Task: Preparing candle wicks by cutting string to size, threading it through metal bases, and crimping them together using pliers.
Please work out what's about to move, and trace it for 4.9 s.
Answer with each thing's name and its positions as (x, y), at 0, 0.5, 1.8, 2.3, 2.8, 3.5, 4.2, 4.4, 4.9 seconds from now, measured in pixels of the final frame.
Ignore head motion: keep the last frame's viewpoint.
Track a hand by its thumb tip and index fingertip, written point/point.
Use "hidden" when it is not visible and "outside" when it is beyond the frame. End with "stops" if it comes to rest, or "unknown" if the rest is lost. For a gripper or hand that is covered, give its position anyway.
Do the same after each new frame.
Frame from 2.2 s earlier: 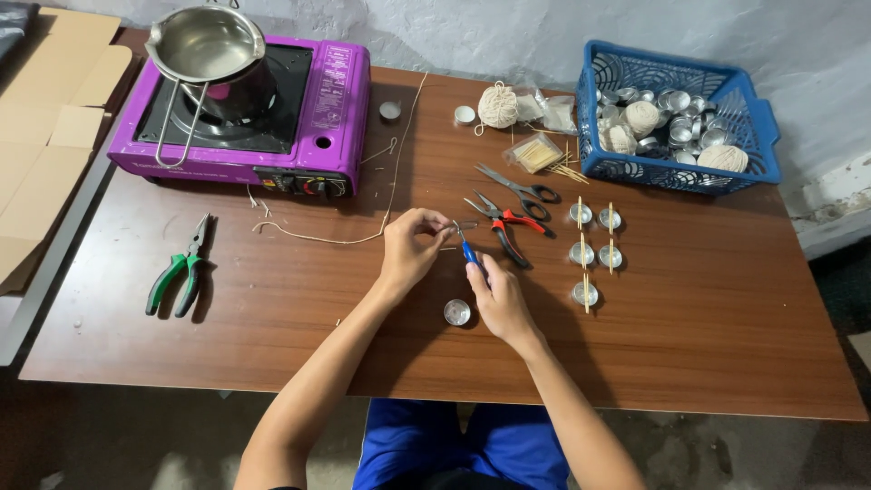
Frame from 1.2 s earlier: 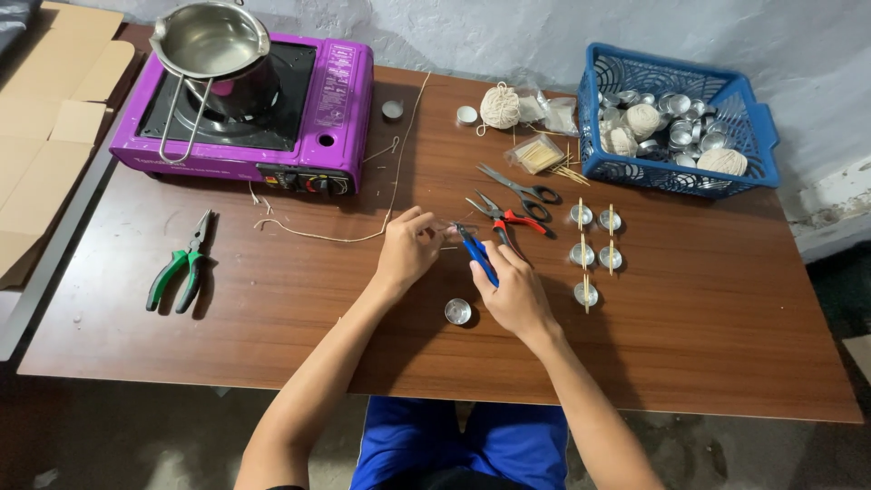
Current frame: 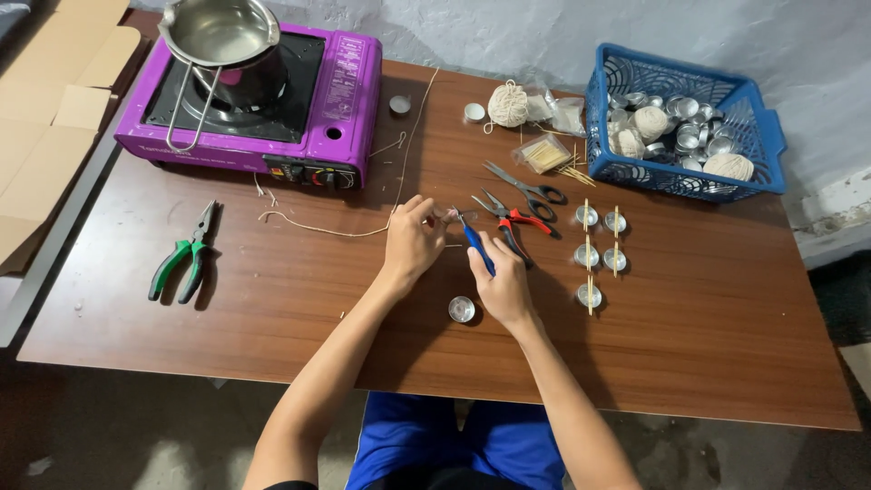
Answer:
blue-handled cutters: (474, 241) (476, 235) (499, 275) (504, 288) (498, 267) (500, 274) stops
left hand: (455, 215)/(442, 222) (456, 213)/(459, 212) (427, 209)/(434, 191) (457, 253)/(452, 238) (449, 241)/(440, 231) (452, 245)/(439, 237) (464, 245)/(453, 240) (467, 248)/(456, 246) (460, 248)/(455, 247)
right hand: (469, 250)/(474, 234) (481, 248)/(473, 265) (496, 294)/(505, 265) (490, 320)/(514, 269) (502, 296)/(502, 275) (473, 237)/(480, 234) (479, 252)/(486, 246) (479, 253)/(482, 248) (486, 246)/(493, 245)

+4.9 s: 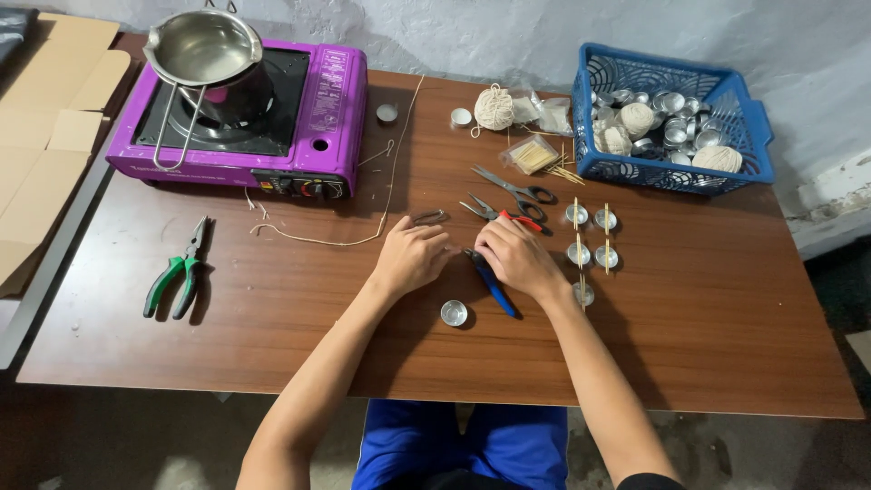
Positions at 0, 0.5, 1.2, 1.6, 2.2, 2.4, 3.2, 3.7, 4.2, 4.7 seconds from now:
left hand: (450, 252)/(445, 251) (453, 252)/(445, 254) (452, 236)/(446, 234) stops
right hand: (475, 249)/(482, 247) (473, 253)/(476, 252) (516, 168)/(512, 164) (518, 166)/(509, 156) (516, 169)/(510, 166) (524, 170)/(511, 158) (518, 170)/(519, 159) (522, 163)/(511, 153) (522, 164)/(519, 161) (520, 170)/(512, 163)

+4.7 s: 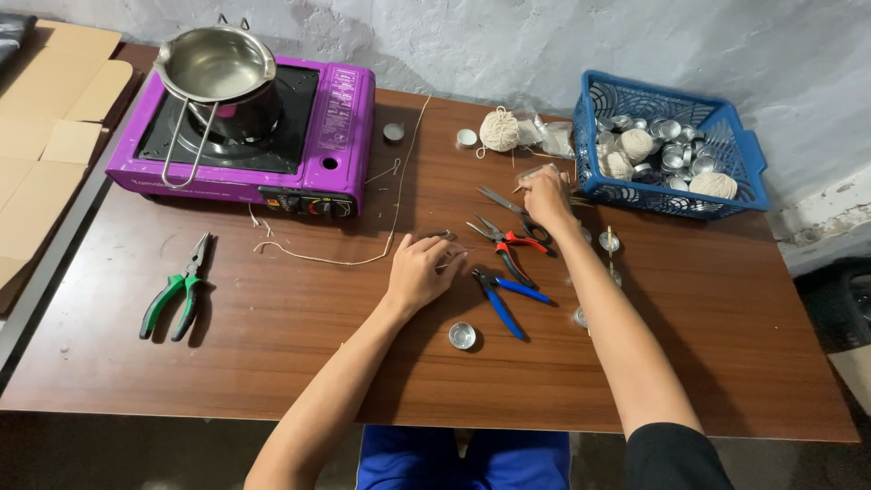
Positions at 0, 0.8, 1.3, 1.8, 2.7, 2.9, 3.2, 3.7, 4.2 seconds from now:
thin cream wick stick: hidden (514, 196) (508, 194) (472, 244) (479, 252) stops
left hand: (462, 256)/(458, 254) (464, 257)/(459, 254) (462, 254)/(459, 251) (473, 251)/(473, 243) (477, 255)/(477, 248) (480, 256)/(480, 249) (478, 255)/(477, 248) (478, 262)/(479, 253) (479, 264)/(480, 253)
right hand: (526, 192)/(518, 185) (522, 196)/(516, 190) (515, 193)/(520, 189) (471, 257)/(470, 248) (482, 259)/(479, 247) (486, 258)/(482, 249) (486, 257)/(480, 246) (484, 260)/(478, 250) (482, 261)/(478, 257)

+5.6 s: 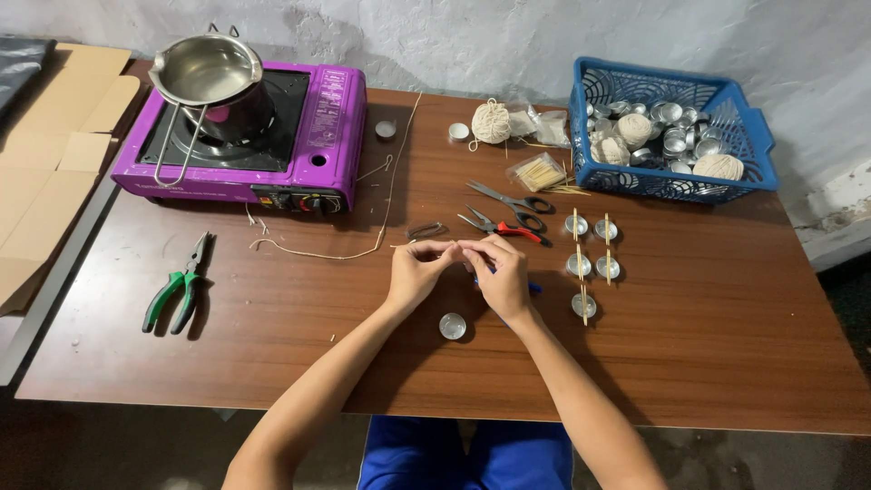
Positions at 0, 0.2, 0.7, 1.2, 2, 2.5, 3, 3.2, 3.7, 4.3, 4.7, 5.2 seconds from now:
left hand: (462, 248)/(458, 241) (461, 250)/(458, 244) (462, 248)/(459, 244) (456, 257)/(449, 257) (455, 255)/(447, 252) (450, 249)/(448, 247) (461, 253)/(457, 246) stops

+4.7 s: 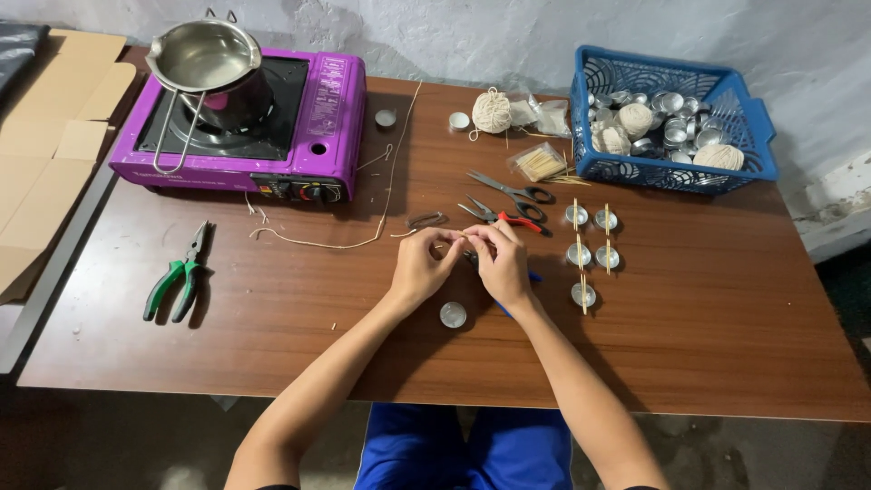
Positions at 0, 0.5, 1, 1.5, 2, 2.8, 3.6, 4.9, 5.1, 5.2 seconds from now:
red and black pliers: (497, 218) (497, 218) (497, 218) (497, 218) (497, 218) (497, 218) (497, 218) (502, 226) (493, 235) (489, 238)
thin cream wick stick: (463, 235) (463, 237) (459, 236) (463, 243) (473, 246) (466, 243) (462, 237) (444, 214) stops
left hand: (464, 243)/(460, 239) (456, 244)/(457, 234) (461, 236)/(443, 218) (458, 241)/(443, 228) (455, 245)/(434, 229) (460, 245)/(443, 223) (462, 235)/(446, 216) (441, 222)/(433, 200) stops
right hand: (471, 235)/(466, 233) (471, 237)/(465, 235) (465, 241)/(462, 233) (457, 242)/(459, 233) (461, 245)/(462, 227) (462, 245)/(461, 242) (465, 241)/(463, 238) (508, 238)/(513, 237) (503, 248)/(509, 247) (495, 247)/(503, 248)

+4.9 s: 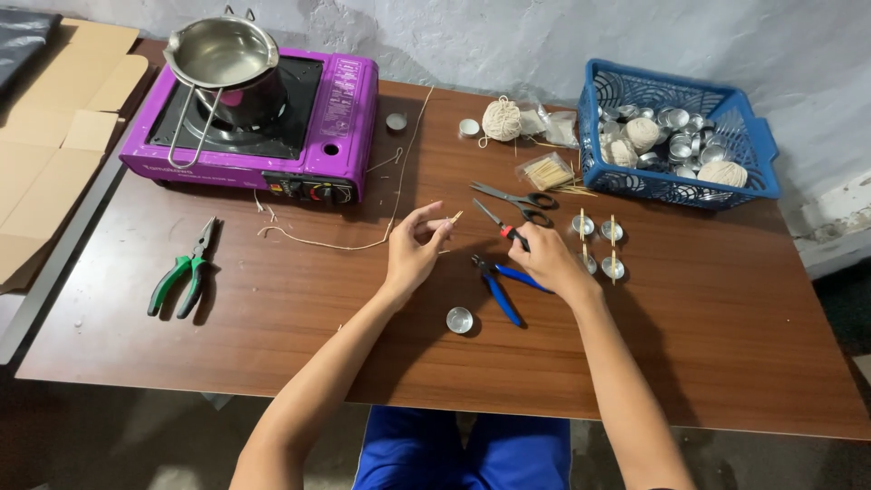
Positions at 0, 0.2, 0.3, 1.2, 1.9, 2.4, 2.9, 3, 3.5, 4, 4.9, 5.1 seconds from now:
red and black pliers: (510, 233) (501, 242) (498, 244) (485, 244) stops
left hand: (450, 227)/(443, 204) (450, 227)/(442, 203) (452, 228)/(444, 205) (450, 226)/(440, 205) (456, 219)/(457, 218) (454, 221)/(457, 222) (458, 218)/(461, 220) (459, 220)/(462, 221) (465, 221)/(467, 223) stops
right hand: (515, 245)/(521, 244) (511, 255)/(517, 254) (503, 254)/(511, 255) (492, 256)/(497, 255) (475, 254)/(489, 264) (477, 254)/(489, 266) (480, 254)/(490, 253) (482, 255)/(489, 254) (484, 257)/(496, 254) (483, 255)/(498, 259) stops

